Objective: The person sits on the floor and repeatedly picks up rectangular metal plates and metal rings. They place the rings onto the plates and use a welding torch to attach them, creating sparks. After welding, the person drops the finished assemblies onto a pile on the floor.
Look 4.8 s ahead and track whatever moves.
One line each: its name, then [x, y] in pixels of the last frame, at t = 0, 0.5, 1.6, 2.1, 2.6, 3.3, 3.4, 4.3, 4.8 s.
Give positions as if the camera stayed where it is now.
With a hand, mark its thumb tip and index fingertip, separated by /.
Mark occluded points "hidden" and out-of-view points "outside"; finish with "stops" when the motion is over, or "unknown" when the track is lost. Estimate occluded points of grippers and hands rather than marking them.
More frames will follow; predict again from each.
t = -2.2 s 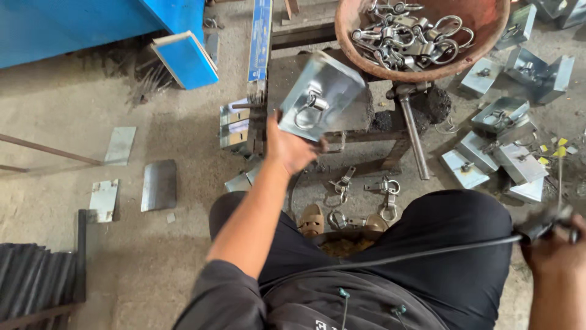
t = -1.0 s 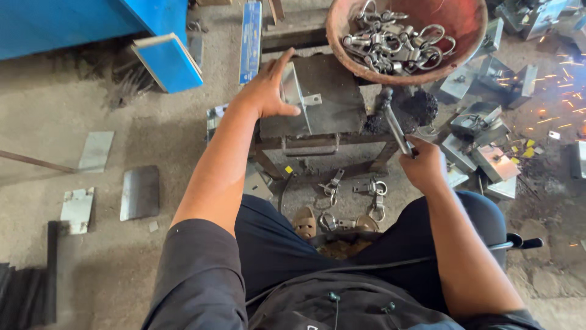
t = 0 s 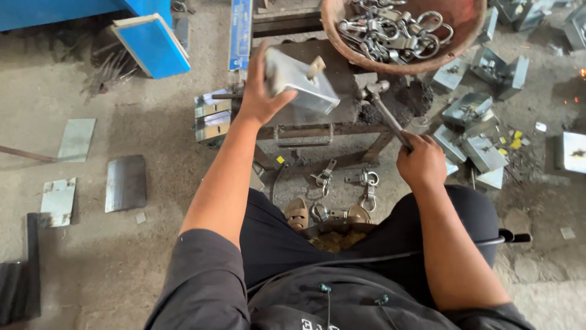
metal box plate with ring attached: [302, 82] [315, 101] [303, 95] [313, 97] [315, 100] [316, 104] [317, 104] [302, 101] [302, 101]
ball-peen hammer: [388, 114] [410, 120] stops
welding electrode holder with cable: [515, 237] [515, 237] [490, 127] [395, 126] [387, 131] [390, 129] [390, 130] [328, 164] [305, 156]
left hand: [294, 98]/[267, 43] [293, 134]/[276, 86] [273, 126]/[263, 77] [286, 129]/[274, 81] [286, 134]/[276, 84] [287, 135]/[278, 87] [288, 134]/[279, 86] [354, 219]/[349, 194] [376, 217]/[386, 196]
right hand: [404, 146]/[403, 129] [422, 144]/[431, 131] [496, 122]/[484, 108] [372, 140]/[387, 124] [370, 142]/[382, 129] [372, 141]/[384, 129] [374, 141]/[384, 129] [323, 177]/[333, 141] [306, 173]/[303, 138]

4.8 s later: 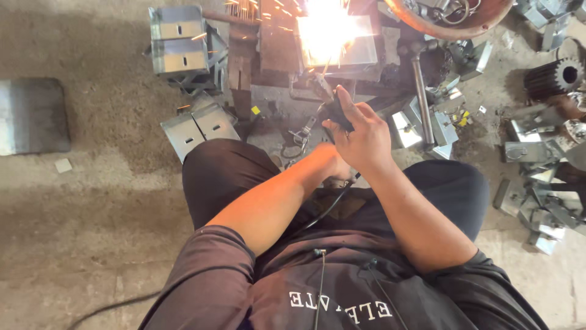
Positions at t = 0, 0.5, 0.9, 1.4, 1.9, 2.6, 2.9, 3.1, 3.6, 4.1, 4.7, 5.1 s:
metal box plate with ring attached: [337, 41] [337, 41] [337, 41] [337, 41] [337, 41] [324, 40] [347, 22] [348, 40] outside outside hidden hidden
welding electrode holder with cable: [335, 106] [330, 103] [333, 102] [334, 99] [351, 102] [481, 201] [464, 236] [464, 243] [477, 225] stops
left hand: [354, 180]/[363, 161] [353, 178]/[358, 164] [364, 153]/[370, 137] [366, 157]/[373, 143] [350, 172]/[353, 155] [285, 86]/[281, 3] [297, 51]/outside [316, 73]/[339, 46] [520, 195]/[547, 159] [269, 141]/[271, 115] [224, 160]/[214, 155] [205, 159]/[201, 156]
right hand: [326, 125]/[339, 86] [328, 121]/[342, 82] [329, 119]/[344, 80] [329, 117]/[343, 78] [348, 107]/[369, 75] [488, 197]/[474, 194] [452, 233]/[434, 239] [446, 237]/[436, 243] [459, 247]/[453, 251] [489, 225]/[485, 228] [393, 147]/[397, 144] [357, 141]/[362, 134]

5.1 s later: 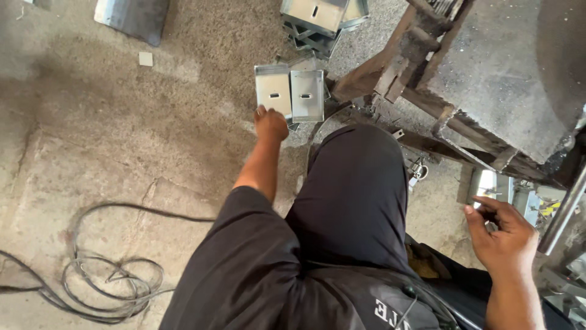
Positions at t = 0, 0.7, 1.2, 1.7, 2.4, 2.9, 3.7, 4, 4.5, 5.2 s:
slotted metal box plate: [273, 91] [565, 157] [580, 144] [506, 131] [506, 131] [506, 131] [506, 131] [506, 131] [510, 146] [558, 128]
metal ring with tab: hidden hidden hidden hidden outside [505, 104] [510, 95] [496, 98] [501, 116] [541, 100]
ball-peen hammer: [564, 209] [564, 209] [564, 209] [564, 209] [564, 209] [564, 156] outside [581, 202] outside outside
left hand: [279, 123]/[276, 116] [455, 153]/[483, 150] [535, 180]/[527, 159] outside outside [532, 80]/[526, 74] [537, 73]/[528, 70] [520, 87]/[515, 80] [513, 96]/[517, 81] [527, 113]/[550, 84]
right hand: [470, 208]/[480, 203] [534, 190]/[544, 181] [523, 186]/[528, 178] [538, 198]/[549, 185] [558, 190]/outside [525, 184]/[544, 170] outside [496, 214]/[524, 191] [552, 211]/[578, 197] outside

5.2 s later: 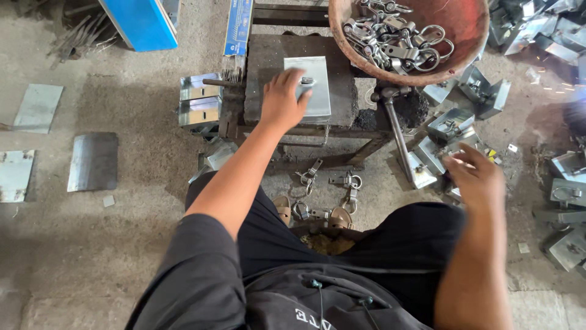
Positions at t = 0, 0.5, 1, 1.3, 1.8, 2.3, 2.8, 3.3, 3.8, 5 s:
welding electrode holder with cable: [491, 249] [496, 257] [509, 148] [399, 129] [375, 113] [373, 112] [374, 112] [376, 109] [373, 110] [383, 111]
left hand: [309, 92]/[302, 72] [306, 72]/[303, 67] [303, 68]/[303, 64] [300, 71]/[301, 68] [298, 74]/[299, 71] [298, 74]/[298, 71] [295, 74]/[299, 70] [297, 72]/[295, 72] stops
right hand: [449, 160]/[460, 146] [493, 239]/[476, 236] [554, 159]/[516, 140] [383, 129]/[403, 118] [354, 127]/[371, 108] [352, 127]/[368, 111] [354, 126]/[369, 115] [357, 121]/[372, 105] [352, 123]/[367, 107] [365, 117]/[379, 103]

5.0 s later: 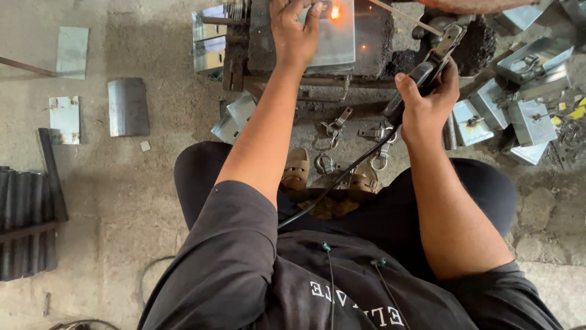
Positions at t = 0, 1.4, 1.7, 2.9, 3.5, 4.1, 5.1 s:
slotted metal box plate: [330, 33] [326, 20] [333, 39] [334, 41] [337, 45] [335, 32] [335, 32]
metal ring with tab: hidden [325, 6] [332, 34] hidden hidden hidden hidden
welding electrode holder with cable: [423, 75] [456, 95] [455, 93] [419, 97] [420, 97] [394, 67] [231, 101]
left hand: [320, 7]/[315, 9] [281, 65]/[330, 61] [297, 76]/[290, 7] [289, 81]/[293, 9] [292, 84]/[297, 14] [329, 150]/[322, 105] [344, 170]/[349, 146]
right hand: [403, 77]/[428, 57] [444, 76]/[460, 63] [425, 85]/[450, 68] [390, 95]/[408, 77] [395, 98]/[409, 81] [404, 84]/[434, 53] [314, 110]/[316, 78]

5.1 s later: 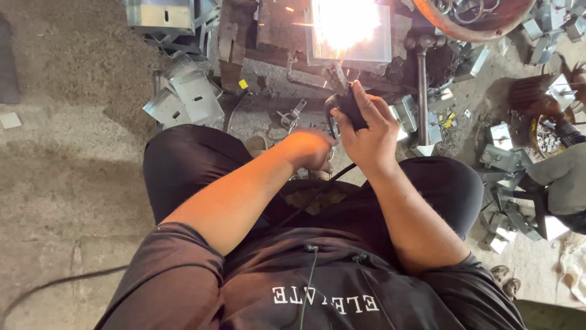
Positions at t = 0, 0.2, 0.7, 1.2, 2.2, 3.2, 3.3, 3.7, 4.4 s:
slotted metal box plate: [350, 33] [350, 33] [350, 33] [350, 33] [351, 14] outside outside outside hidden
welding electrode holder with cable: [346, 101] [348, 102] [347, 101] [350, 103] [511, 184] [509, 248] [509, 248] [509, 248] hidden
left hand: [327, 172]/[328, 148] [327, 173]/[328, 149] [329, 173]/[336, 143] [330, 174]/[339, 140] [308, 55]/outside [494, 170]/[517, 140] [449, 159]/[467, 132] [222, 103]/[216, 75] [212, 148]/[207, 142]
right hand: [336, 112]/[355, 82] [340, 111]/[360, 82] [340, 111]/[358, 81] [343, 109]/[363, 79] [521, 188]/[494, 177] [444, 236]/[434, 238] [454, 238]/[443, 239] [479, 190]/[468, 194] [376, 130]/[377, 128]

